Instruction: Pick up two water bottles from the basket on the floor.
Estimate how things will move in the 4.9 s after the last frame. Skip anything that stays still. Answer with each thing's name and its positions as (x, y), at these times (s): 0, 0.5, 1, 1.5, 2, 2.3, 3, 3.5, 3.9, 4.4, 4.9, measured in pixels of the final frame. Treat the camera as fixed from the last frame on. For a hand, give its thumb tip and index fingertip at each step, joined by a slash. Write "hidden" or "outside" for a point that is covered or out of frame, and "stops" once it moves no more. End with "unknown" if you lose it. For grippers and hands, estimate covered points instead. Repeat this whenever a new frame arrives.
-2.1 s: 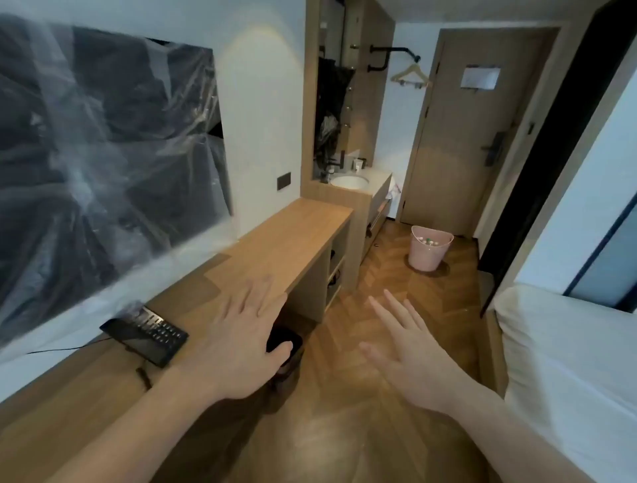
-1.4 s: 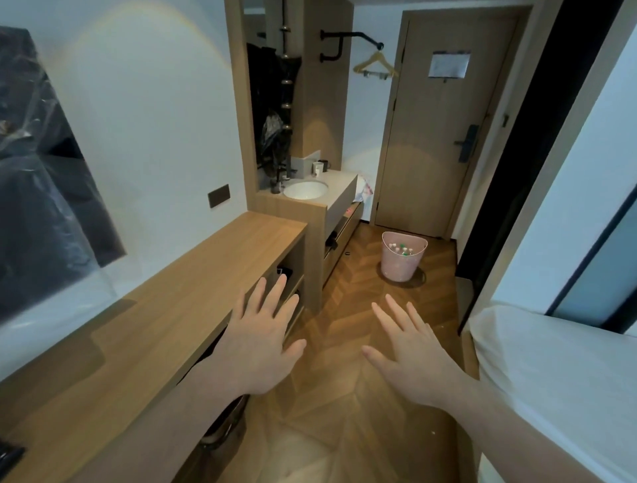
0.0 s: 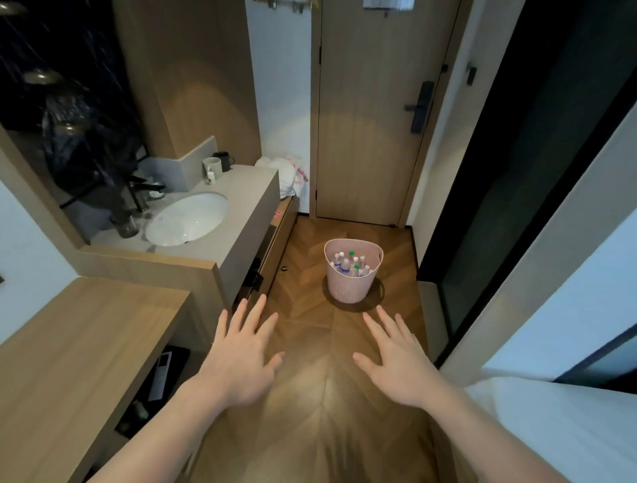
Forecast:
clear water bottle with white cap: hidden hidden hidden hidden hidden hidden (348, 237) (348, 237) (348, 237) (344, 236) (342, 175)
clear water bottle with white cap: hidden hidden hidden hidden hidden hidden (354, 273) (353, 275) (358, 275) (355, 276) (358, 233)
left hand: (287, 344)/(279, 305) (313, 255)/(309, 237) (345, 226)/(341, 218) (348, 216)/(343, 212) (346, 215)/(342, 219) (344, 244)/(345, 242) (348, 266)/(350, 260) (342, 270)/(347, 267) (348, 289)/(350, 289) (343, 277)/(343, 279) (344, 232)/(343, 230)
right hand: (353, 347)/(365, 308) (355, 258)/(366, 240) (374, 232)/(381, 222) (371, 219)/(373, 212) (362, 226)/(363, 224) (358, 239)/(358, 245) (360, 274)/(359, 271) (355, 276)/(355, 279) (363, 279)/(361, 276) (359, 279)/(357, 279) (359, 238)/(361, 236)

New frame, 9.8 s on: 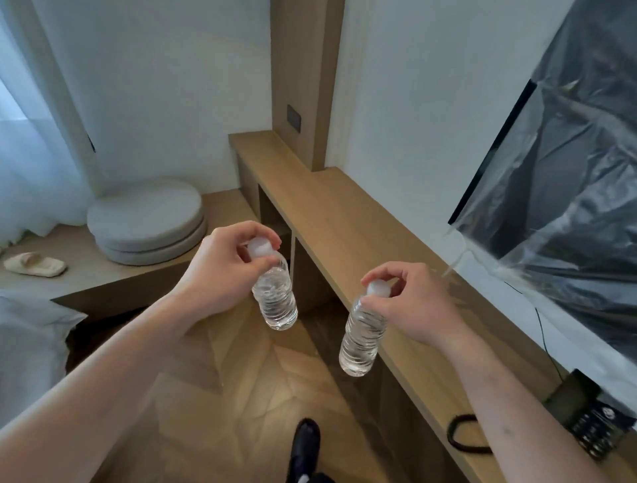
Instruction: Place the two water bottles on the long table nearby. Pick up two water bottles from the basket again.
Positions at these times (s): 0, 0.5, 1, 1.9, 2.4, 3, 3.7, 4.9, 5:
clear water bottle with white cap: (273, 288) (272, 201) (263, 160) (298, 149) (317, 147) (317, 152) hidden hidden hidden
clear water bottle with white cap: (363, 332) (337, 210) (309, 167) (326, 153) (331, 152) (328, 152) (325, 146) hidden hidden
left hand: (277, 257)/(278, 249) (277, 185)/(278, 178) (268, 154)/(271, 148) (304, 146)/(305, 142) (323, 144)/(325, 141) (323, 147)/(326, 147) (323, 137)/(332, 133) outside outside
right hand: (361, 301)/(364, 289) (336, 210)/(337, 202) (320, 179)/(321, 172) (335, 169)/(332, 163) (338, 167)/(340, 164) (332, 172)/(334, 169) (328, 172)/(348, 172) outside outside

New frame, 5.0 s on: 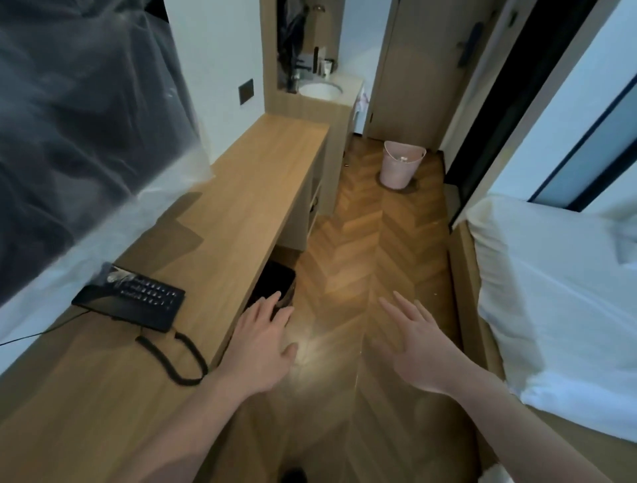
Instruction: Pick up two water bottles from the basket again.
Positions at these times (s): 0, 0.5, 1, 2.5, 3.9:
left hand: (300, 338)/(293, 300) (357, 230)/(353, 205) (380, 157)/(373, 139) (415, 91)/(411, 84) (419, 86)/(416, 86)
right hand: (370, 339)/(380, 292) (409, 247)/(417, 223) (422, 172)/(425, 156) (438, 96)/(441, 93) (432, 88)/(434, 87)

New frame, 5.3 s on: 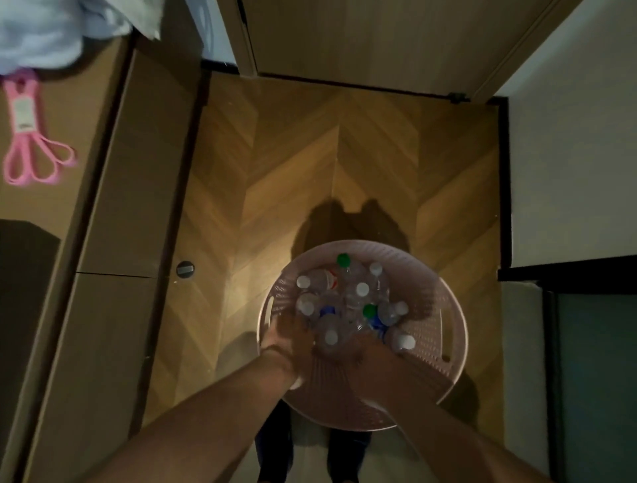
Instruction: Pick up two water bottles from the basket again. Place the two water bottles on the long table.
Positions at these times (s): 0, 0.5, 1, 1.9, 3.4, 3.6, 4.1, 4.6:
water bottle with blue label: (329, 324) (328, 326) (335, 317) outside hidden hidden hidden hidden
right hand: (332, 351)/(343, 340) (317, 352)/(315, 338) (325, 330)/(333, 325) unknown

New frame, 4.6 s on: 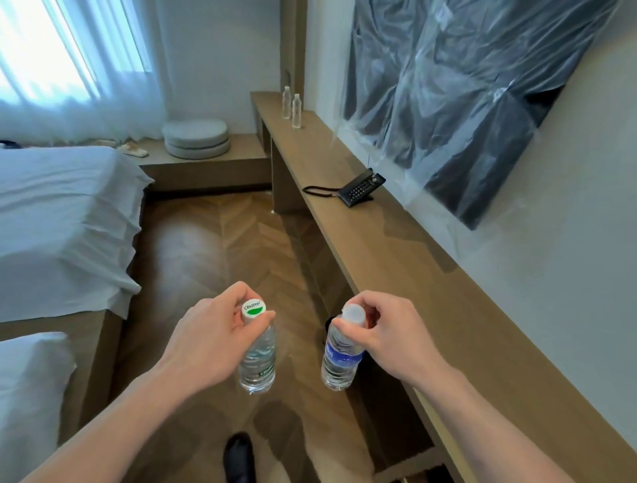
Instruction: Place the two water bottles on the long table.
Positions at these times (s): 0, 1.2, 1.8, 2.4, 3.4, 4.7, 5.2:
water bottle with green-and-white cap: (257, 350) (253, 129) (229, 100) (231, 89) (242, 75) (272, 86) (273, 86)
water bottle with blue label: (343, 351) (292, 141) (263, 111) (264, 101) (271, 86) (278, 88) (278, 90)
left hand: (271, 311)/(254, 314) (256, 116)/(249, 118) (235, 89)/(230, 90) (237, 79)/(233, 79) (246, 70)/(245, 70) (276, 85)/(274, 84) (275, 85)/(277, 86)
right hand: (334, 318)/(346, 318) (285, 127)/(295, 133) (262, 100)/(269, 102) (264, 92)/(270, 93) (271, 83)/(275, 82) (279, 88)/(280, 87) (279, 88)/(284, 89)

